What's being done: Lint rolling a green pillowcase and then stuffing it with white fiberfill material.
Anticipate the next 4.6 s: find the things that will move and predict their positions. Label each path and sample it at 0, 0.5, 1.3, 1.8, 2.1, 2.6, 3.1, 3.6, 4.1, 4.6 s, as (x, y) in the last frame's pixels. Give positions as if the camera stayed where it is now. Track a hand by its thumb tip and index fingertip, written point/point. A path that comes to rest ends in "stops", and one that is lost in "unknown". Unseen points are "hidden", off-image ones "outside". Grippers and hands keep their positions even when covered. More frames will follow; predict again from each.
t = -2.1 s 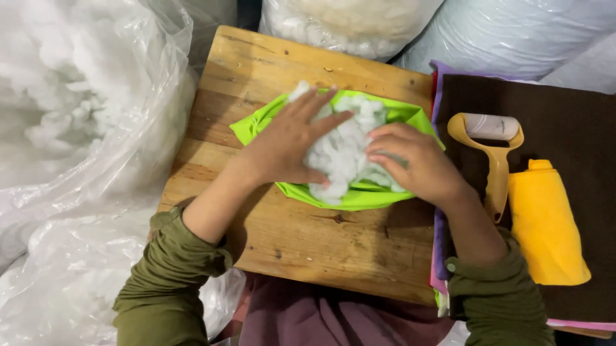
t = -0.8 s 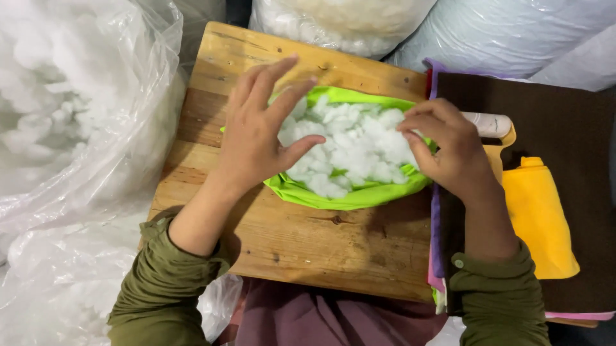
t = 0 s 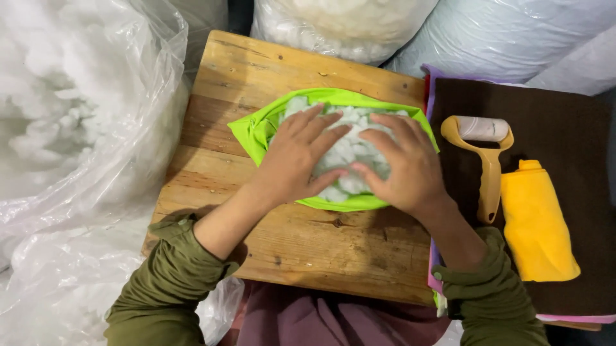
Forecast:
lime green pillowcase: (337, 149) (337, 149) (337, 149) (344, 151) (344, 150) (362, 138) (349, 144) (344, 157) (346, 156) (358, 160)
loose pile of white fiberfill: (345, 149) (348, 147) (347, 149) (343, 148) (343, 148) (361, 136) (343, 141) (339, 152) (333, 149) (361, 150)
left hand: (344, 176)/(347, 131) (331, 172)/(339, 131) (327, 171)/(338, 136) (282, 120)/(255, 119) (272, 118)/(258, 116) (254, 81)/(250, 99) (236, 78)/(237, 76) (313, 174)/(316, 159) (280, 157)/(280, 137) (286, 154)/(317, 133)
right hand: (361, 164)/(360, 138) (367, 167)/(362, 132) (372, 151)/(365, 130) (409, 127)/(398, 118) (427, 152)/(432, 159) (475, 119)/(485, 143) (480, 129)/(494, 144) (360, 185)/(367, 189) (349, 175)/(345, 161) (319, 188)/(313, 177)

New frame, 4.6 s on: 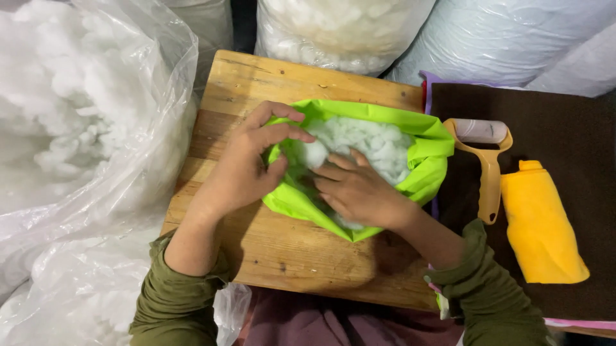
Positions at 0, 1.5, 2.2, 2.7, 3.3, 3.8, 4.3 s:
lime green pillowcase: (353, 165) (344, 164) (344, 164) (344, 164) (344, 164) (340, 160) (337, 156)
loose pile of white fiberfill: (358, 157) (344, 162) (347, 148) (347, 156) (335, 149) (342, 159) (342, 159)
left hand: (285, 162)/(313, 141) (321, 173)/(316, 155) (324, 179)/(333, 158) (326, 188)/(328, 180) (316, 220)/(312, 192) (305, 193)/(307, 196) (302, 178)/(299, 181)
right hand: (319, 195)/(314, 185) (377, 194)/(367, 174) (361, 177)/(359, 177) (365, 196)/(363, 198) (346, 201)/(336, 182) (369, 219)/(378, 207) (398, 194)/(399, 195)

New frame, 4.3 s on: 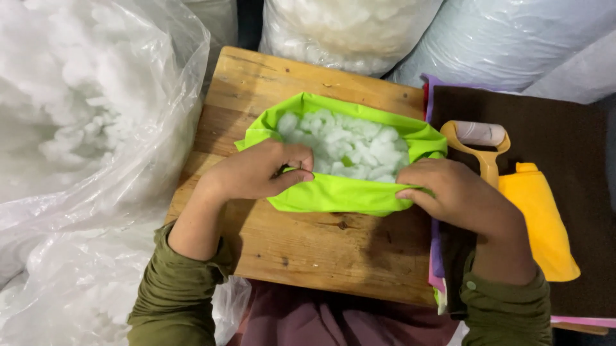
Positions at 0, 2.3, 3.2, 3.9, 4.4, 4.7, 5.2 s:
loose pile of white fiberfill: (345, 146) (345, 146) (345, 146) (345, 146) (345, 146) (336, 171) (333, 172)
handful of white fiberfill: hidden (83, 41) (45, 47) (376, 145) (320, 120) (316, 116) (310, 112)
left hand: (308, 176)/(304, 179) (35, 76)/outside (25, 120)/outside (390, 219)/(404, 132) (327, 130)/(329, 114) (320, 118)/(317, 108) (319, 115)/(313, 107)
right hand: (400, 194)/(401, 195) (82, 77)/(84, 54) (111, 63)/(85, 45) (375, 172)/(371, 126) (360, 170)/(357, 149) (352, 164)/(348, 157) (355, 168)/(344, 162)

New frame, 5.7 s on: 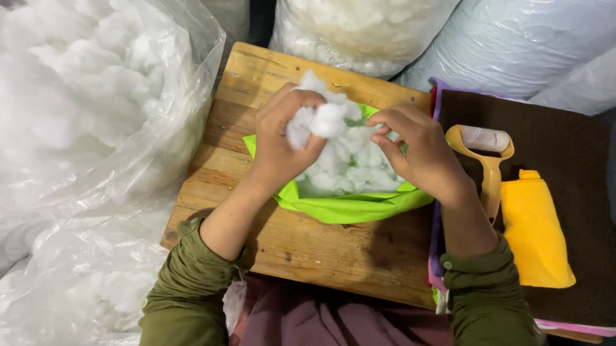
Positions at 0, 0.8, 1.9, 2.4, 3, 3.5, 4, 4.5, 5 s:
loose pile of white fiberfill: (351, 168) (337, 173) (349, 174) (337, 183) (355, 174) (355, 174) (355, 174) (351, 171) (348, 171)
handful of white fiberfill: (321, 115) (320, 117) (321, 120) (342, 142) (341, 116) (322, 100) (355, 119) hidden hidden
left hand: (331, 116)/(323, 109) (330, 117)/(323, 111) (331, 119)/(324, 112) (343, 147)/(350, 131) (345, 131)/(347, 112) (326, 118)/(341, 103) (342, 135)/(336, 133) (320, 146)/(332, 137) (321, 178)/(339, 162)
right hand: (374, 139)/(367, 128) (347, 162)/(346, 158) (360, 155)/(355, 139) (350, 196)/(348, 166) (361, 181)/(361, 136) (388, 171)/(384, 153) (384, 177)/(382, 169) (365, 180)/(367, 169) (362, 190)/(350, 170)

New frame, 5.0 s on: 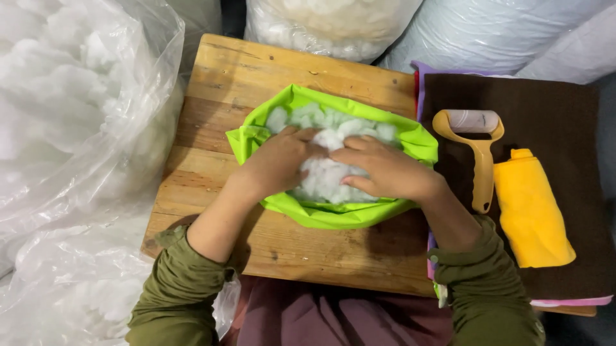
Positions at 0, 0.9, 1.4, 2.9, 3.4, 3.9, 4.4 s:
lime green pillowcase: (335, 159) (335, 159) (346, 156) (342, 152) (340, 178) (348, 161) (349, 152)
loose pile of white fiberfill: (331, 163) (345, 159) (344, 153) (347, 129) (335, 165) (345, 158) (345, 147)
left hand: (304, 172)/(322, 155) (324, 160)/(328, 140) (290, 113)/(274, 102) (319, 139)/(319, 134) (305, 211)/(313, 181) (313, 187)/(326, 151) (318, 211)/(331, 120)
right hand: (347, 181)/(333, 162) (368, 174)/(359, 159) (430, 143)/(448, 146) (377, 153)/(366, 148) (365, 193)/(353, 173) (371, 193)/(362, 161) (352, 194)/(339, 159)

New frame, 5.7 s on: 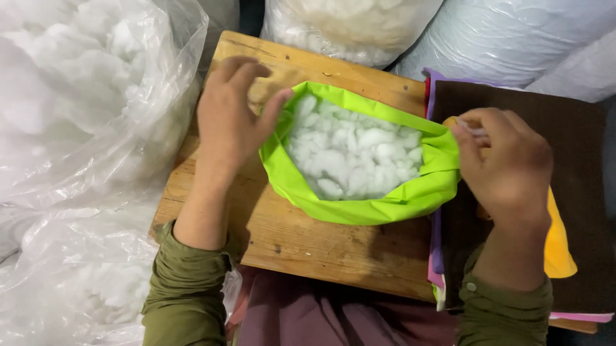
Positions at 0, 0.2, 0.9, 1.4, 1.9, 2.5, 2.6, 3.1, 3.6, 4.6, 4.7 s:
lime green pillowcase: (356, 156) (356, 155) (364, 138) (358, 148) (330, 151) (343, 147) (345, 148) (338, 170) (243, 217) stops
loose pile of white fiberfill: (353, 150) (353, 150) (371, 132) (357, 135) (330, 134) (342, 137) (342, 139) (329, 159) (283, 185) hidden hidden
large clump of white fiberfill: hidden hidden hidden hidden hidden hidden hidden hidden hidden (240, 82) (325, 95)
left hand: (291, 94)/(271, 86) (275, 100)/(257, 119) (200, 75)/(213, 82) (259, 105)/(261, 95) (246, 110)/(256, 52) (250, 135)/(265, 66) (255, 132)/(264, 64) (228, 166)/(244, 106) (63, 163)/outside (226, 129)/(200, 76) (281, 135)/(292, 109)
right hand: (450, 132)/(456, 129) (450, 145)/(455, 171) (515, 120)/(503, 145) (412, 199)/(422, 175) (415, 195)/(414, 183) (432, 195)/(450, 155) (434, 174)/(444, 154) (459, 197)/(461, 160) (16, 137)/outside unknown

